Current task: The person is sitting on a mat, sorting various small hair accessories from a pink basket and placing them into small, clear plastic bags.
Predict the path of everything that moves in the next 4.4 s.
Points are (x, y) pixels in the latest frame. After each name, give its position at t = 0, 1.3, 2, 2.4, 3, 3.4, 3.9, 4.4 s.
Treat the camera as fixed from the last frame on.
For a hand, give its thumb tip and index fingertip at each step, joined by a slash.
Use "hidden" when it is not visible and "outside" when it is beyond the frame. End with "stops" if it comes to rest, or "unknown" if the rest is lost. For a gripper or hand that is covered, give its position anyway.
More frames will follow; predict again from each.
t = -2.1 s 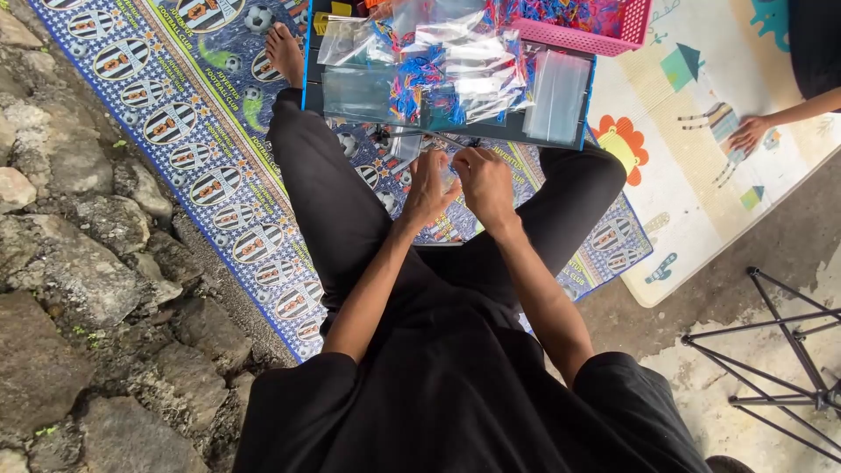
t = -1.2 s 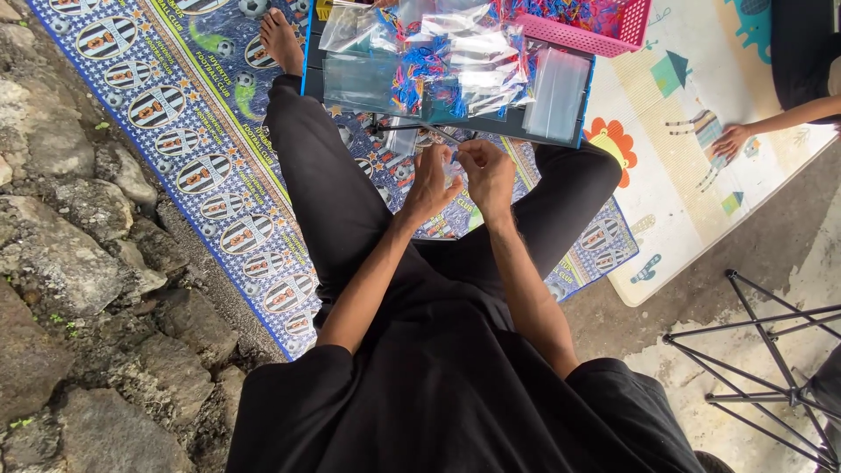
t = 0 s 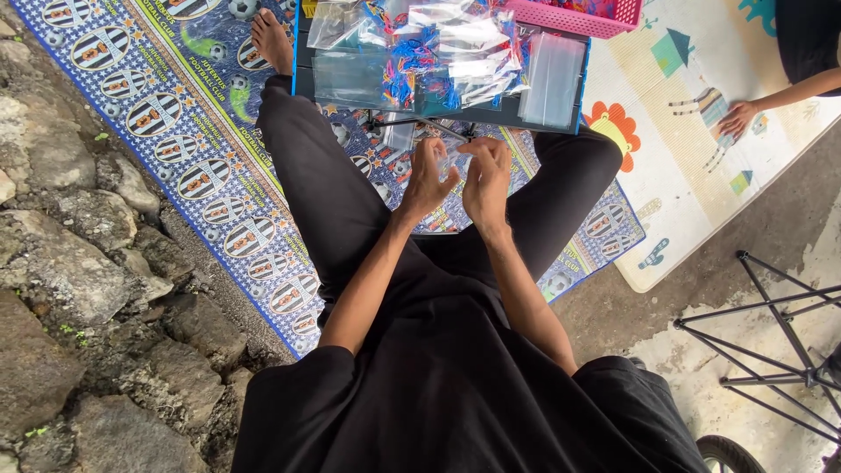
clear plastic bag: (447, 158) (444, 135) (452, 132) (451, 141) (456, 135) stops
left hand: (453, 168)/(445, 146) (447, 148)/(450, 151) (453, 158)/(450, 159) (454, 164)/(442, 160) (452, 160)/(445, 159) (449, 157)/(440, 156) stops
right hand: (478, 162)/(455, 148) (451, 166)/(454, 164) (464, 155)/(460, 165) (454, 164)/(456, 159) (463, 157)/(458, 163) (454, 163)/(453, 161) (442, 170)/(449, 165) (445, 167)/(449, 162)

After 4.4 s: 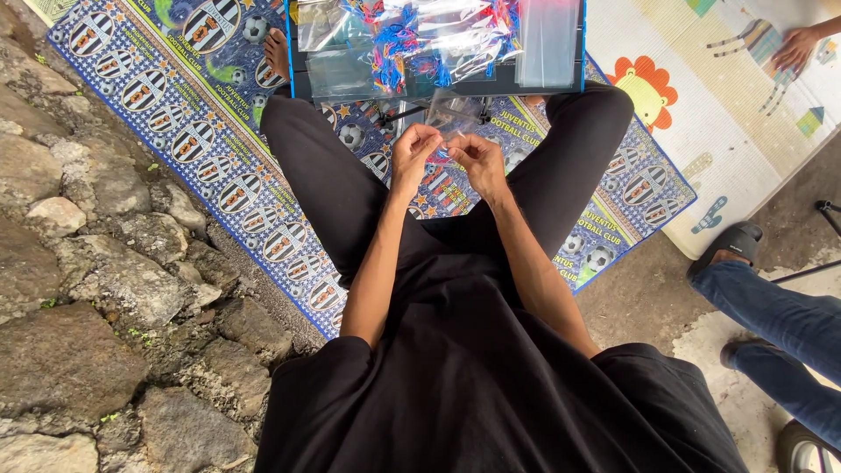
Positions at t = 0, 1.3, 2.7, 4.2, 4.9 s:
clear plastic bag: (453, 117) (451, 124) (446, 118) (436, 118) (341, 84)
left hand: (441, 135)/(439, 134) (446, 137)/(442, 139) (452, 149)/(446, 149) (446, 141)/(445, 140) (348, 85)/(355, 85)
right hand: (444, 151)/(447, 145) (440, 157)/(447, 153) (449, 145)/(452, 149) (455, 143)/(464, 143) (476, 137)/(479, 136)

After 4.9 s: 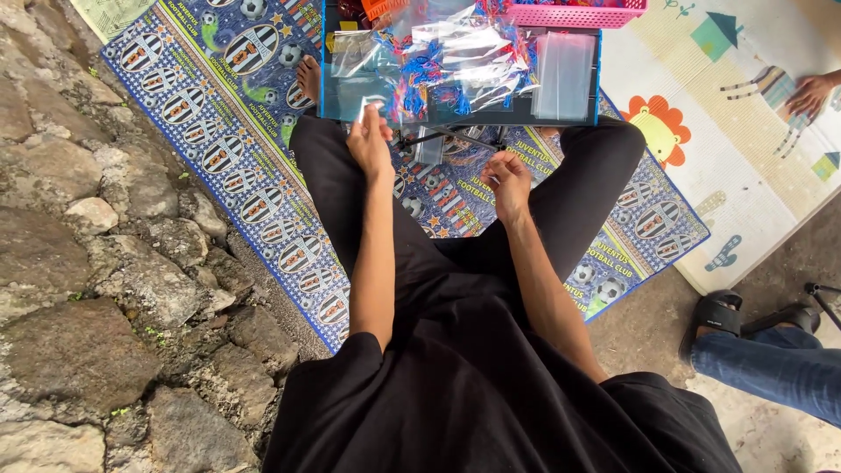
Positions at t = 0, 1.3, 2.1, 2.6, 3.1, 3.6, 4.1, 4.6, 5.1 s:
clear plastic bag: (365, 105) (361, 86) (362, 91) stops
clear plastic bag: (564, 76) (564, 76) (564, 76) (564, 76) (566, 82) (568, 93) (578, 123) (527, 166) (466, 187)
left hand: (371, 106)/(378, 107) (375, 102)/(384, 127) (384, 104)/(377, 135) (405, 121)/(400, 144) (468, 170)/(461, 184) (465, 176)/(459, 187) (543, 168)/(538, 171) (500, 153)/(506, 154) (467, 183)/(458, 185)
right hand: (491, 159)/(494, 158) (483, 165)/(484, 161) (549, 127)/(558, 104) (550, 120)/(548, 120) (543, 119)/(547, 127) (564, 114)/(563, 113) (622, 128)/(617, 119) (549, 159)/(548, 159) (464, 189)/(459, 186)

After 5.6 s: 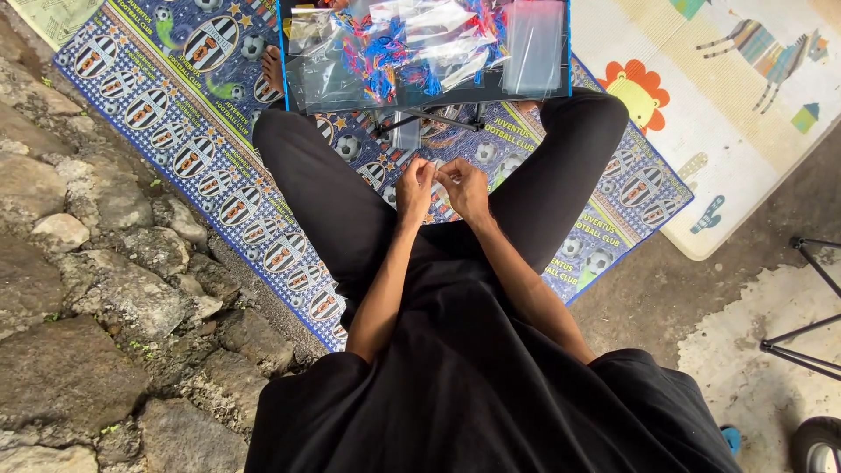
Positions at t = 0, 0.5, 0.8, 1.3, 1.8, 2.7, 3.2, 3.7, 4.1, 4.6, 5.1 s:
clear plastic bag: (435, 171) (432, 171) (431, 168) (431, 152) (436, 143) (428, 146) (430, 144) (417, 136) (420, 139) (422, 135) (433, 139)
left hand: (435, 166)/(433, 170) (428, 169)/(428, 170) (428, 175)/(429, 176) (422, 167)/(425, 152) (451, 175)/(434, 132) (440, 167)/(439, 136) (443, 159)/(435, 138) (440, 161)/(428, 137) (445, 151)/(424, 130) (433, 145)/(412, 127) (429, 145)/(428, 149)
right hand: (433, 176)/(438, 175) (435, 176)/(434, 171) (438, 167)/(437, 166) (443, 163)/(442, 158) (442, 155)/(447, 140) (432, 171)/(432, 151) (447, 122)/(441, 118) (423, 139)/(418, 133) (426, 153)/(433, 154) (441, 150)/(447, 154) (446, 148)/(452, 146)

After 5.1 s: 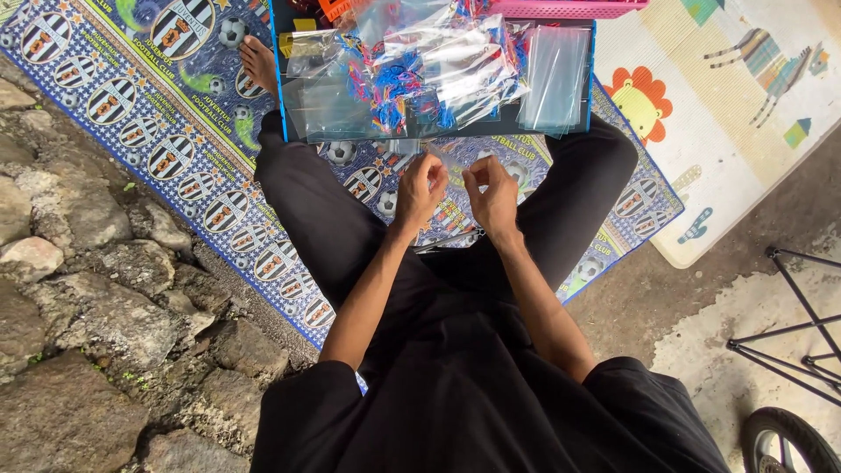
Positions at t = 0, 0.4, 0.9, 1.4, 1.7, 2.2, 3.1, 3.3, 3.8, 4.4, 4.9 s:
left hand: (444, 168)/(443, 173) (452, 175)/(449, 179) (461, 185)/(457, 185) (464, 205)/(456, 147) (454, 186)/(458, 165) (456, 188)/(452, 166) (456, 179)/(445, 161) (458, 180)/(445, 161) stops
right hand: (463, 173)/(470, 173) (476, 175)/(460, 172) (462, 186)/(464, 187) (453, 198)/(444, 173) (449, 200)/(453, 179) (446, 188)/(458, 179) (473, 172)/(473, 157) (469, 169)/(479, 158) (529, 101)/(529, 99) (543, 3)/outside outside

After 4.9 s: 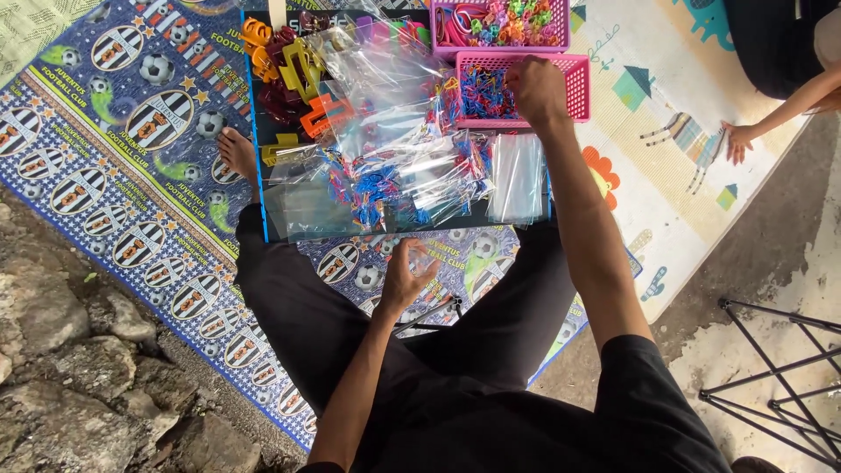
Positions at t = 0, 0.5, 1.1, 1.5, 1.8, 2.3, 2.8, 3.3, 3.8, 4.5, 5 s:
pinch of small colorful hair ties: hidden (509, 80) (527, 95) (449, 230) (434, 252) (428, 257) (415, 257) (418, 257) stops
right hand: (516, 73)/(510, 86) (508, 77)/(504, 84) (530, 93)/(516, 82) (454, 228)/(446, 223) (441, 248)/(429, 248) (431, 256)/(429, 252) (433, 256)/(429, 255) (464, 206)/(455, 208) (529, 100)/(525, 97) (521, 96)/(521, 78) (542, 79)/(535, 80)

